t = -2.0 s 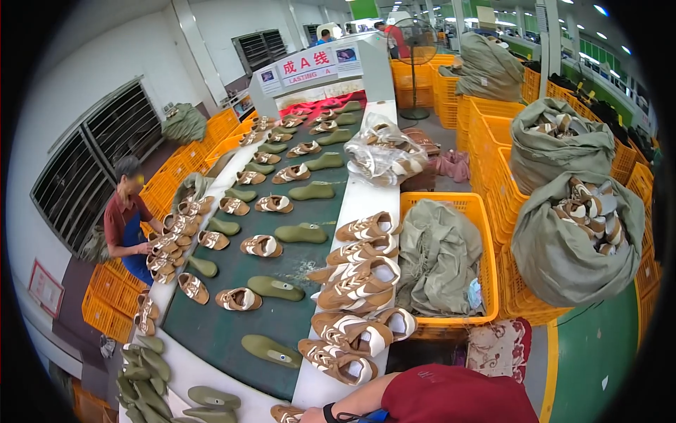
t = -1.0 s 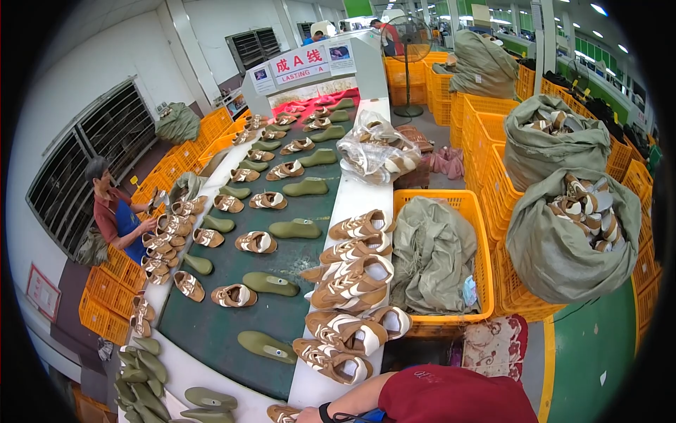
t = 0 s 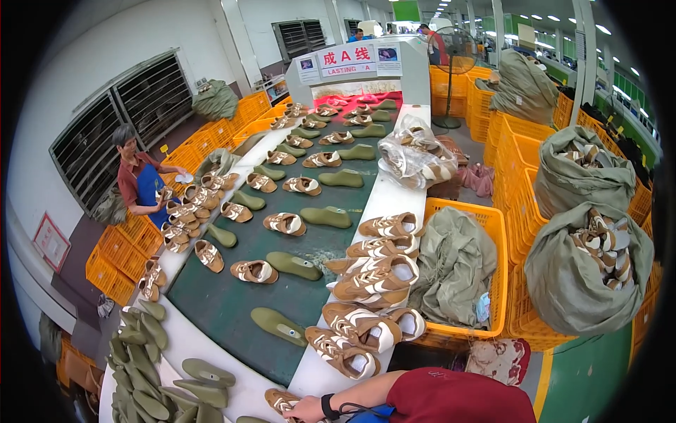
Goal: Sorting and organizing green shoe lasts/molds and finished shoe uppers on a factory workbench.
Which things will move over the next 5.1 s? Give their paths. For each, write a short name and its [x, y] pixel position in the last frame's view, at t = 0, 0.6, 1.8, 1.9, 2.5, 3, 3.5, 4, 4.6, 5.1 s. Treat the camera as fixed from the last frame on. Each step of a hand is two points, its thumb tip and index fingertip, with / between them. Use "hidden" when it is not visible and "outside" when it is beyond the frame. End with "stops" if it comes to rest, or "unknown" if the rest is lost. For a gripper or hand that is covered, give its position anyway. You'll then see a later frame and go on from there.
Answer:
brown and white sneaker: [283, 403] [287, 405] [287, 405] [287, 405] [298, 409] [294, 417] [281, 406] [233, 305] [224, 310] [224, 310]
green shoe last: [208, 372] [208, 372] [208, 372] [208, 372] [208, 372] [208, 372] [208, 372] [208, 372] [204, 372] [244, 384]
green shoe last: [251, 420] outside hidden hidden outside outside outside outside outside outside
right hand: outside/[291, 418] outside/[292, 418] outside/[292, 417] outside/[292, 417] [308, 418]/[292, 413] outside/[287, 421] [321, 412]/[315, 408] [256, 306]/[250, 304] [214, 367]/[203, 357] [267, 398]/[249, 390]

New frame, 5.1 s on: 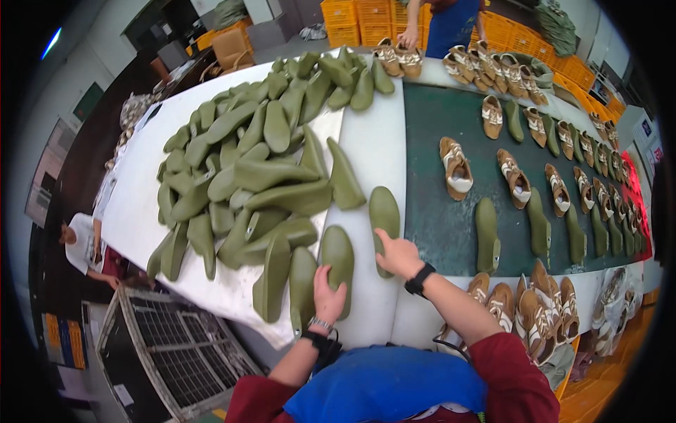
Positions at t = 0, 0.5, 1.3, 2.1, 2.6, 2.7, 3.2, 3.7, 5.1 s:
green shoe last: [384, 224] [388, 276] [404, 273] [404, 272] [402, 274] [405, 273] [403, 272] [405, 272] [408, 269]
green shoe last: [336, 266] [379, 255] stops
green shoe last: [302, 286] [304, 289] [350, 267] stops
green shoe last: [272, 278] [272, 278] [290, 275] [317, 283] stops
green shoe last: [281, 238] [281, 238] [281, 238] [278, 239] [281, 233] [275, 229] [292, 285] [292, 276] [292, 276]
green shoe last: [290, 198] [290, 198] [290, 198] [290, 198] [290, 198] [290, 198] [290, 198] [290, 195] [410, 168]
left hand: [343, 284]/[329, 266] [314, 307]/[300, 284] [292, 289]/[271, 269] [304, 248]/[301, 227] [300, 243]/[305, 218] [286, 246]/[281, 222] [295, 318]/[277, 291] [313, 221]/[319, 194] [395, 195]/[406, 168]
right hand: [379, 255]/[380, 231] [372, 308]/[379, 280] [380, 305]/[389, 274] [381, 302]/[390, 280] [381, 305]/[390, 284] [382, 304]/[391, 283] [381, 303]/[389, 284] [383, 305]/[393, 286] [378, 304]/[388, 286]

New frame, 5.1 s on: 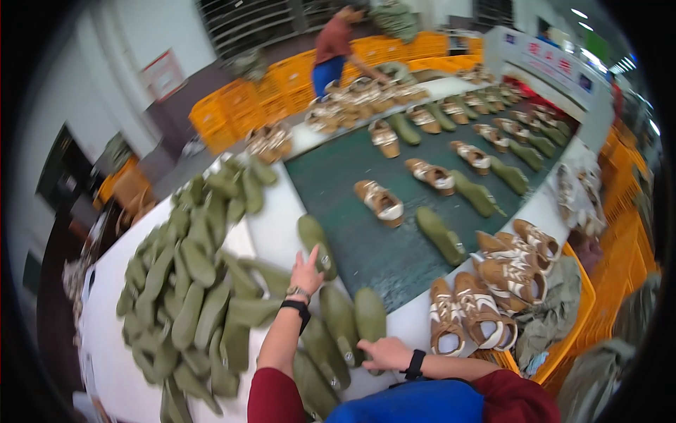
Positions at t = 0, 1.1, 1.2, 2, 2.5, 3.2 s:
green shoe last: [316, 245] [349, 232] [349, 232] [342, 251] [356, 263] [378, 281]
green shoe last: [269, 277] [265, 272] [263, 274] [261, 275] [259, 275] [277, 301]
left hand: [319, 273]/[313, 246] [299, 297]/[287, 274] [299, 297]/[287, 275] unknown
right hand: [364, 365]/[362, 347] [378, 264]/[379, 253] [377, 257]/[379, 246] [357, 287]/[349, 262] [372, 290]/[359, 281] [440, 353]/[438, 347]

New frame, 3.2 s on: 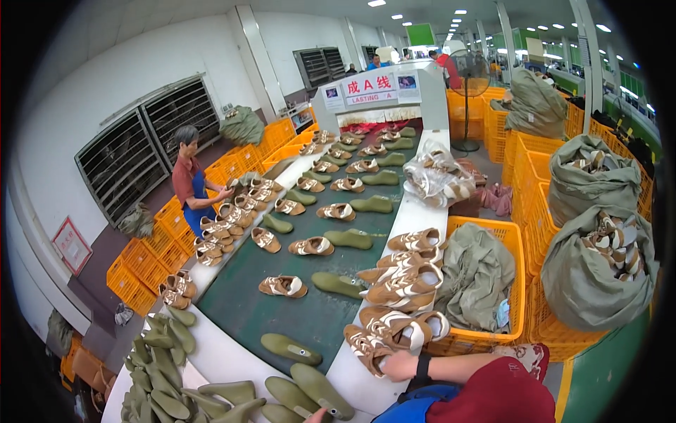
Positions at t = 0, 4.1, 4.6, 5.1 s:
brown and white sneaker: [368, 349] [370, 356] [365, 351] [316, 393]
right hand: [390, 372]/[386, 369] [398, 378]/[396, 379] [391, 379]/[391, 371] [374, 375]/[360, 384]

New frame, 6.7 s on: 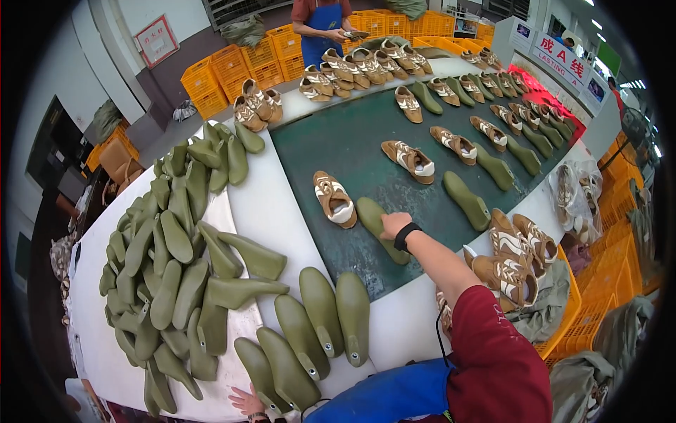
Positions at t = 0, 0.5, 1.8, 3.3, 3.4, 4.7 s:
green shoe last: [353, 316] [353, 316] [379, 320] [382, 336] stops
green shoe last: [321, 310] [321, 310] [342, 320] stops
green shoe last: [287, 368] [287, 368] [287, 360] [291, 347] stops
green shoe last: [261, 373] [261, 373] [261, 356] [262, 349] stops
green shoe last: [381, 228] [372, 241] [384, 239] stops
green shoe last: [254, 256] [254, 256] [254, 256] [279, 231] stops
green shoe last: [244, 291] [244, 291] [244, 291] [256, 283] [257, 280] [272, 249]
green shoe last: [220, 253] [220, 253] [220, 253] [220, 253] [220, 253] [240, 240]
left hand: [255, 388]/[230, 386] [256, 378]/[236, 375] [278, 351]/[259, 329] [245, 310]/[244, 275] [247, 309]/[245, 273] [254, 245]/[231, 228]
right hand: [389, 228]/[387, 222] [367, 264]/[361, 245] [349, 345]/[346, 320] [291, 244]/[303, 222] [294, 244]/[306, 222] [304, 255]/[308, 229]

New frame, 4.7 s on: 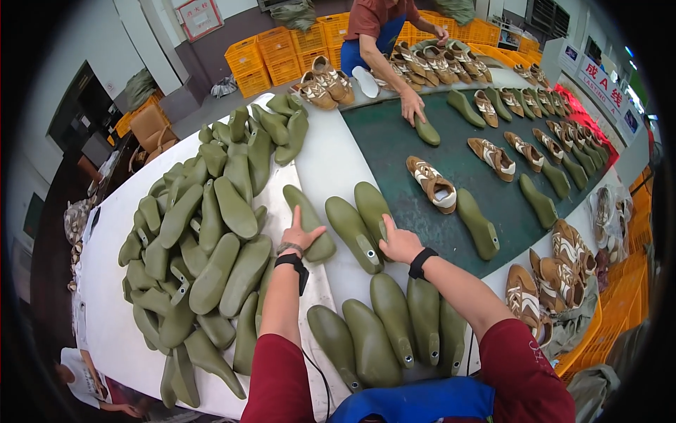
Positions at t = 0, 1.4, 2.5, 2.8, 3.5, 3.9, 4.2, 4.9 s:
green shoe last: [374, 215] [380, 226] [383, 229] [382, 230] [382, 230] [383, 229] [377, 231] [390, 225]
green shoe last: [308, 222] [331, 251] stops
green shoe last: [264, 291] [297, 244] [301, 251] stops
green shoe last: [246, 275] [246, 275] [246, 275] [246, 275] [246, 275] [246, 275] [259, 295] [283, 275]
green shoe last: [213, 362] [213, 362] [213, 362] [221, 355] [282, 378] [292, 369] [294, 378] [294, 378]
left hand: [320, 229]/[291, 208] [318, 271]/[286, 251] [288, 371]/[268, 359] [203, 344]/[186, 345] [284, 403]/[282, 395] [275, 373]/[255, 354] [269, 322]/[242, 297] [291, 286]/[266, 268]

